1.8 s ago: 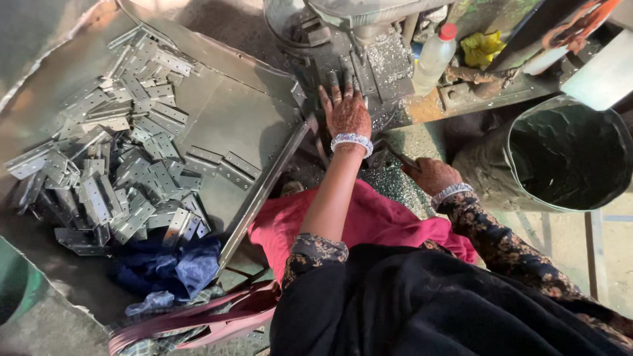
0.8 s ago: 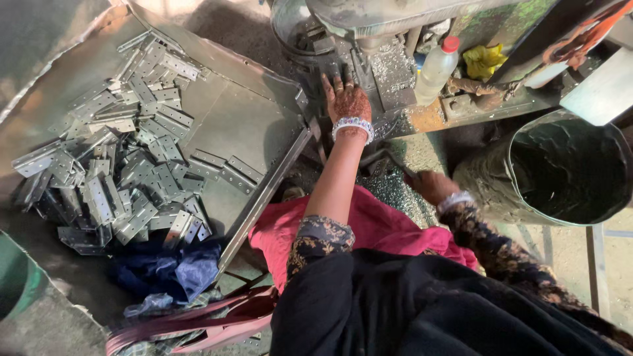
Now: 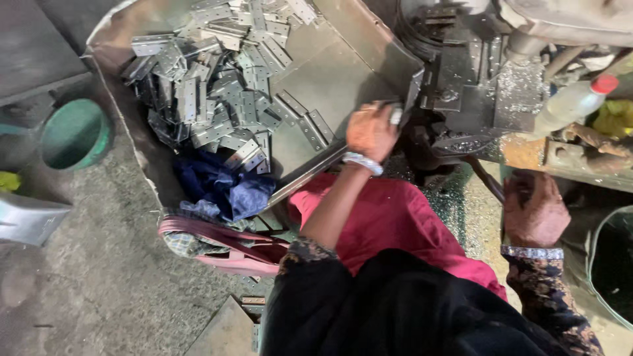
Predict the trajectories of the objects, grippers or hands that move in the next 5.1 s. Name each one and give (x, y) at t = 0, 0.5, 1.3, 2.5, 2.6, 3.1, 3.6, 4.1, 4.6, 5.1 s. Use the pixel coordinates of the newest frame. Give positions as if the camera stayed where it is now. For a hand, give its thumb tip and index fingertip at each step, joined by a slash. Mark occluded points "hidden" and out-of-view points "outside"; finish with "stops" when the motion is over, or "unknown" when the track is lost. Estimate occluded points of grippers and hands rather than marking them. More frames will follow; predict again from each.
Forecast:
metal press lever: (489, 180) (511, 163) (501, 158) (475, 180) (472, 182) (465, 179) (464, 190) (464, 195) (464, 192) (469, 177)
steel hinge: (388, 107) (343, 80) stops
steel hinge: hidden hidden hidden (289, 127) (299, 113) (448, 107) (457, 88) (461, 86) (469, 77) (464, 73)
left hand: (391, 117)/(387, 105) (320, 81)/(299, 77) (326, 101)/(318, 88) (288, 128)/(290, 118) (302, 123)/(302, 111) (459, 130)/(444, 112) (457, 118)/(451, 105) (460, 113)/(458, 99) (459, 107)/(457, 95) (461, 111)/(456, 93)
right hand: (502, 182)/(517, 183) (556, 177)/(558, 175) (543, 164)/(541, 162) (486, 196)/(492, 194) (478, 198)/(489, 197) (474, 200)/(483, 195) (462, 206)/(478, 209) (461, 206)/(474, 213) (463, 205)/(479, 214) (470, 198)/(487, 197)

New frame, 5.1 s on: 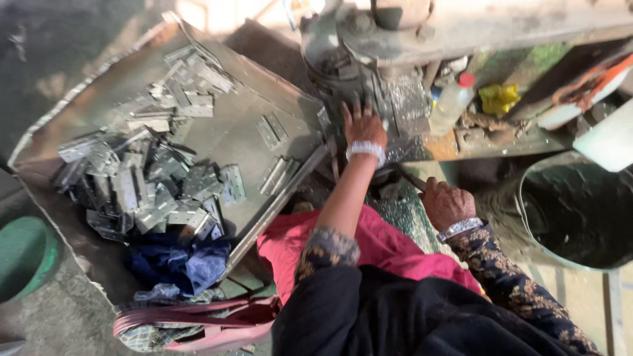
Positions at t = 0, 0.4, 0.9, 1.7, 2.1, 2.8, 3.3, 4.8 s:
metal press lever: (412, 180) (408, 170) (407, 170) (415, 197) (417, 198) (425, 178) (414, 167) (413, 199)
steel hinge: (374, 97) (395, 97) (381, 122) (380, 105) (380, 98) (332, 133) (273, 156) (272, 132)
steel hinge: (276, 175) (276, 175) (276, 175) (276, 175) (276, 175) (276, 175) hidden (378, 115)
left hand: (383, 127)/(375, 114) (393, 118)/(396, 107) (389, 141)/(376, 129) (388, 128)/(379, 118) (384, 122)/(379, 110) (344, 146)/(340, 132) (276, 167)/(269, 155) (385, 138)/(375, 129)
right hand: (420, 198)/(433, 193) (423, 178)/(429, 173) (423, 182)/(430, 175) (412, 207)/(429, 212) (415, 207)/(430, 210) (429, 190)/(444, 183) (420, 176)/(436, 166) (410, 208)/(423, 209)

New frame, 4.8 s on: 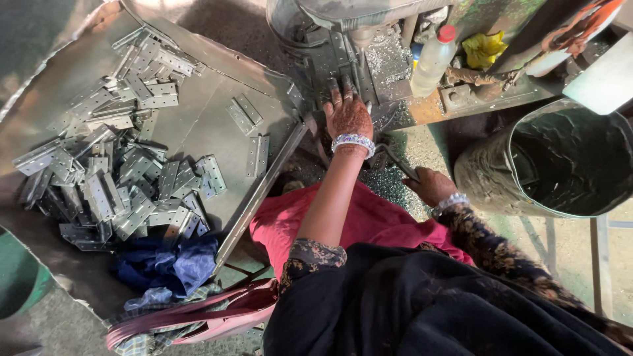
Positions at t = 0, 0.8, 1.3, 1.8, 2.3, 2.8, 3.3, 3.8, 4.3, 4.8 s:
metal press lever: (402, 165) (403, 163) (404, 165) (405, 162) (397, 128) (393, 136) (405, 164) (404, 160) (406, 154) (410, 145)
steel hinge: (354, 84) (348, 62) (351, 62) (351, 54) (371, 65) (359, 87) (357, 79) (357, 70) (347, 53) (325, 99)
left hand: (367, 106)/(356, 96) (358, 92)/(353, 80) (360, 93)/(353, 83) (360, 88)/(353, 79) (375, 86)/(376, 75) (377, 104)/(358, 87) (375, 96)/(357, 85) (369, 93)/(357, 84) (362, 89)/(355, 76) (337, 107)/(329, 101)
right hand: (399, 175)/(413, 174) (404, 168)/(421, 167) (403, 175)/(416, 173) (404, 176)/(419, 170) (403, 128)/(413, 125) (406, 141)/(418, 144) (404, 176)/(418, 173) (403, 174)/(419, 173) (407, 170)/(425, 171) (411, 160)/(426, 149)

